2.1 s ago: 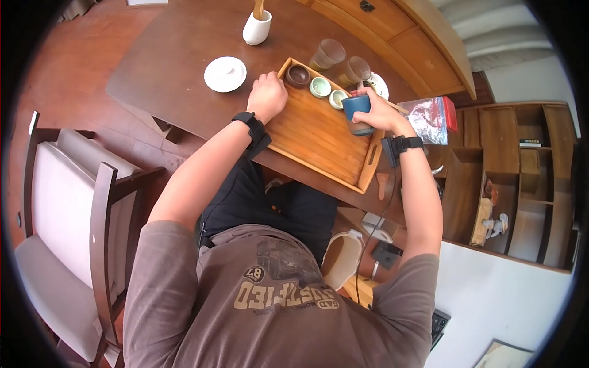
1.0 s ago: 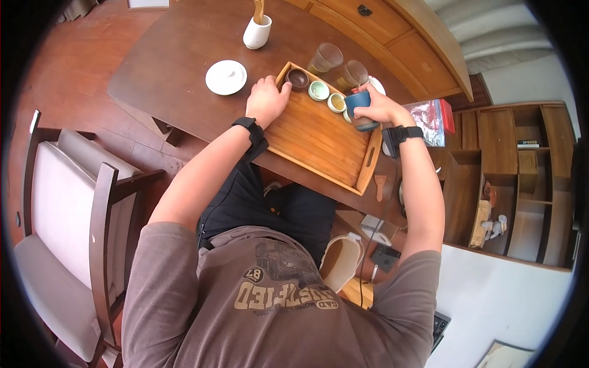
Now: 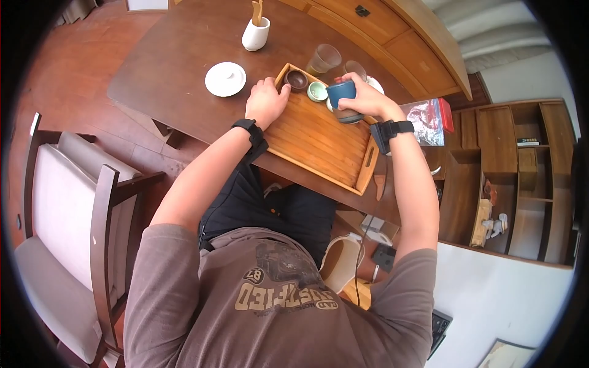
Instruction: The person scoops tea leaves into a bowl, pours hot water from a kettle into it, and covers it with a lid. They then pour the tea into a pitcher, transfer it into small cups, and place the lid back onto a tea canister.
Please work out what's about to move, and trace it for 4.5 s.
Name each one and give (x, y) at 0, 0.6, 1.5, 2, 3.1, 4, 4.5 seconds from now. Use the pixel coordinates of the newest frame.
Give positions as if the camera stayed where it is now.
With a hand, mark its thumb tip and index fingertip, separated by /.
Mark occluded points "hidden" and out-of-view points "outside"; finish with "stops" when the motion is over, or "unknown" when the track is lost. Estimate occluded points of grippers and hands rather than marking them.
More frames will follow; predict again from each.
blue lidded glass teapot: (344, 101) (340, 95) (340, 90) (340, 93) (336, 87) (348, 138) (368, 148)
right hand: (338, 105)/(342, 79) (334, 99)/(335, 77) (332, 95)/(334, 73) (331, 96)/(333, 77) (328, 89)/(330, 76) (340, 152)/(359, 123) (357, 157)/(384, 144)

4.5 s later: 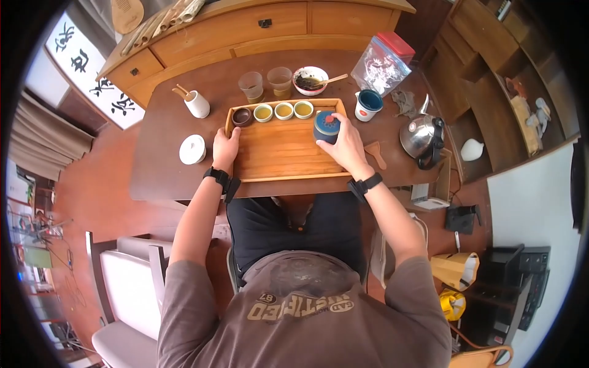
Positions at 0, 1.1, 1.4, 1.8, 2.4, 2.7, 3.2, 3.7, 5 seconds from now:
left hand: (237, 127)/(228, 131) (255, 144)/(251, 161) (255, 145)/(249, 148) (262, 149)/(252, 161) (232, 136)/(255, 143) (246, 138)/(253, 146) (273, 154)/(271, 153) (266, 139)/(262, 144) (267, 124)/(256, 109)
right hand: (321, 142)/(334, 115) (370, 152)/(374, 147) (372, 150)/(371, 150) (345, 150)/(345, 154) (311, 156)/(316, 149) stops

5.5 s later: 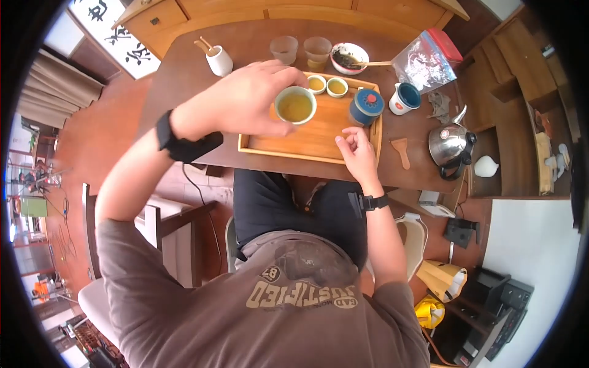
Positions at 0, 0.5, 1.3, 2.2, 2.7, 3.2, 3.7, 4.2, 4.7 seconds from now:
small pale green teacup: (295, 106) (297, 230) (294, 163) (298, 50) (308, 40) (305, 45) (301, 50) (291, 84) (296, 84)
left hand: (285, 124)/(299, 87) (284, 228)/(333, 180) (270, 186)/(315, 131) (303, 59)/(295, 41) (309, 49)/(300, 29) (316, 30)/(327, 21) (306, 59)/(297, 41) (289, 93)/(289, 73) (301, 91)/(299, 72)

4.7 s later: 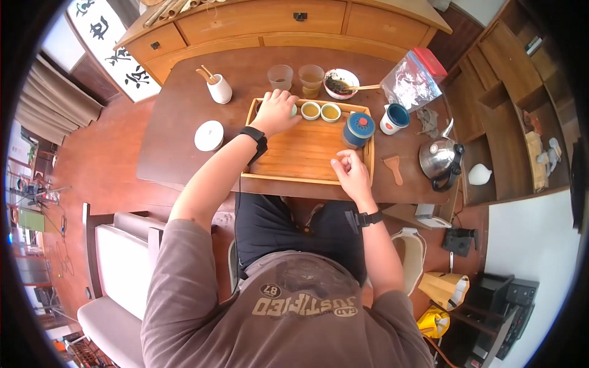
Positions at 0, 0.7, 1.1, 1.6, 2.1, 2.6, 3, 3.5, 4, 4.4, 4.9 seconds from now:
small whitish teacup: (310, 111) (313, 110) (312, 113) (310, 112) (304, 144) (329, 277) (318, 264) (296, 132) (302, 65) hidden hidden
left hand: (297, 117)/(295, 99) (316, 119)/(302, 104) (313, 123)/(302, 105) (311, 122)/(302, 104) (295, 159)/(310, 130) (275, 253)/(322, 214) (269, 256)/(321, 208) (291, 149)/(303, 120) (305, 77)/(295, 59) (302, 70)/(302, 58) (312, 47)/(323, 35)

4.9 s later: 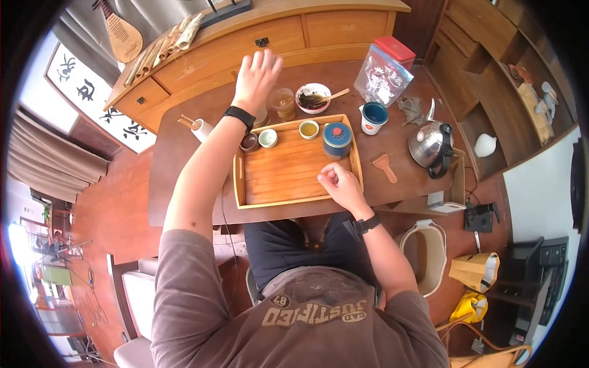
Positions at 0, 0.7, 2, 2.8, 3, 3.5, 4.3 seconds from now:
left hand: (269, 74)/(275, 60) (288, 134)/(278, 117) (266, 188)/(262, 177) (268, 189)/(262, 180) (267, 190)/(262, 182) (260, 180)/(253, 174) (260, 180)/(252, 173)
right hand: (319, 177)/(324, 174) (319, 177)/(324, 173) (320, 178)/(324, 174) (320, 177)/(324, 173) (320, 176)/(324, 171) (294, 164)/(295, 148) (303, 139)/(312, 126)

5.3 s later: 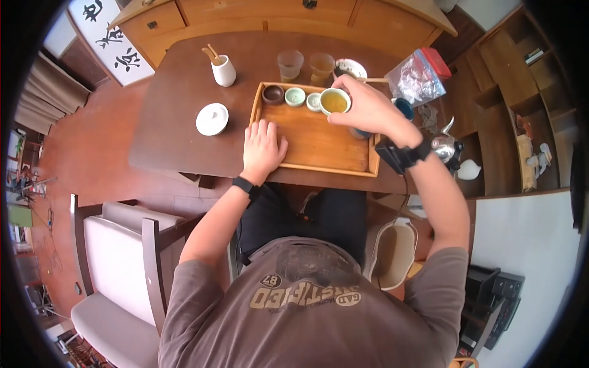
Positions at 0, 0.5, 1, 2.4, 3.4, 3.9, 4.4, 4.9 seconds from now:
small pale green teacup: (335, 102) (357, 232) (332, 172) (293, 36) (333, 107) (337, 109) stops
right hand: (332, 117)/(338, 91) (365, 239)/(339, 188) (339, 203)/(321, 144) (297, 41)/(289, 36) (337, 110)/(337, 100) (328, 124)/(332, 113) (336, 146)/(340, 143) (334, 147)/(340, 142)

